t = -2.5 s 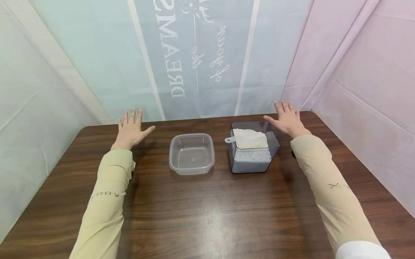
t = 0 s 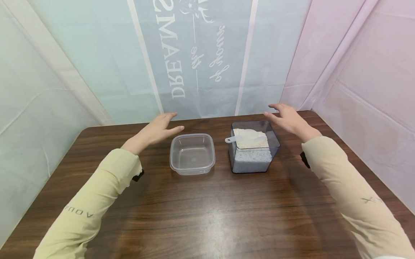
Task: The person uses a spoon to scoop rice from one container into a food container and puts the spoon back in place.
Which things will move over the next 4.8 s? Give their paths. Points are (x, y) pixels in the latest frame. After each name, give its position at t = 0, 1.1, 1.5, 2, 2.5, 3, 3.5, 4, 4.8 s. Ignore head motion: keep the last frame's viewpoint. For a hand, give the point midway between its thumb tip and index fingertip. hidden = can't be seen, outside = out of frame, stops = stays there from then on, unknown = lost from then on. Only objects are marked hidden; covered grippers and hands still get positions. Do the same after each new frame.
left hand: (182, 119) (206, 126) (211, 128) (218, 128) (223, 127) (229, 131) (233, 133) (236, 136) (239, 140)
right hand: (272, 108) (270, 111) (269, 112) (269, 115) (268, 121) (267, 125) (266, 129) (266, 133) (266, 135)

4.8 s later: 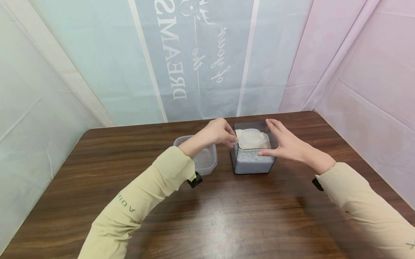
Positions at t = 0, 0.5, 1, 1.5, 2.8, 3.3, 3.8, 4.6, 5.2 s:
translucent plastic scoop: (249, 138) (250, 137) (250, 136) (251, 135) (247, 131) (245, 125) (243, 121) (250, 126) (251, 128)
left hand: (241, 141) (240, 138) (237, 137) (241, 137) (239, 120) (234, 116) (237, 109) (251, 113) (251, 117)

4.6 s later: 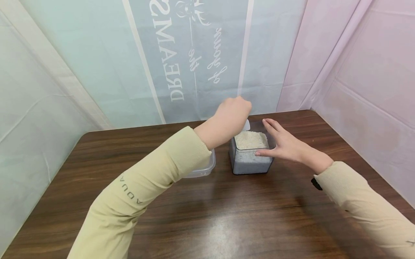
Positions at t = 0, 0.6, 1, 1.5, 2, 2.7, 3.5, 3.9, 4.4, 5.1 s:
translucent plastic scoop: (246, 126) (248, 128) (248, 127) (247, 128) (244, 131) (244, 133) (245, 135) (245, 136) (249, 137) (251, 137)
left hand: (247, 113) (247, 117) (247, 115) (247, 114) (247, 114) (239, 124) (245, 128) (246, 128) (249, 130) (246, 129)

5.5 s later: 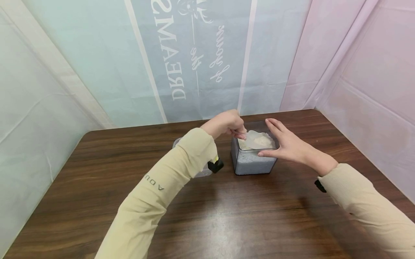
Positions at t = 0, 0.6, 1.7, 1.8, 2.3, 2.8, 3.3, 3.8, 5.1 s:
translucent plastic scoop: (254, 137) (254, 138) (253, 135) (252, 135) (251, 135) (251, 134) (249, 130) (242, 129) (224, 128)
left hand: (249, 131) (247, 132) (241, 132) (240, 132) (238, 132) (237, 130) (233, 127) (225, 127) (207, 128)

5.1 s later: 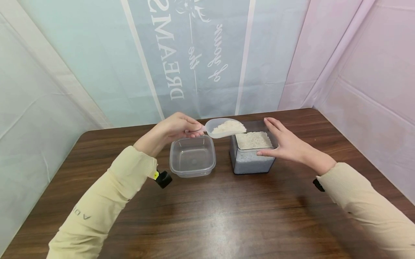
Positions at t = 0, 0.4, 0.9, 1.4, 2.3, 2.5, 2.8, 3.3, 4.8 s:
translucent plastic scoop: (222, 128) (217, 129) (211, 132) (206, 136) (196, 141) (194, 142) (191, 144) (189, 148) (188, 152)
left hand: (205, 129) (199, 131) (194, 134) (188, 139) (178, 143) (176, 144) (174, 146) (173, 149) (172, 152)

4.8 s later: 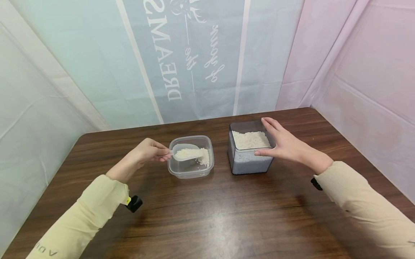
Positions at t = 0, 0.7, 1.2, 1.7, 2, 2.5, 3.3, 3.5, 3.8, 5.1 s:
translucent plastic scoop: (185, 153) (183, 152) (181, 152) (180, 150) (180, 148) (183, 145) (189, 137) (192, 136) (195, 133) (212, 123)
left hand: (170, 153) (170, 153) (169, 152) (169, 150) (167, 147) (168, 143) (175, 136) (177, 134) (180, 132) (197, 122)

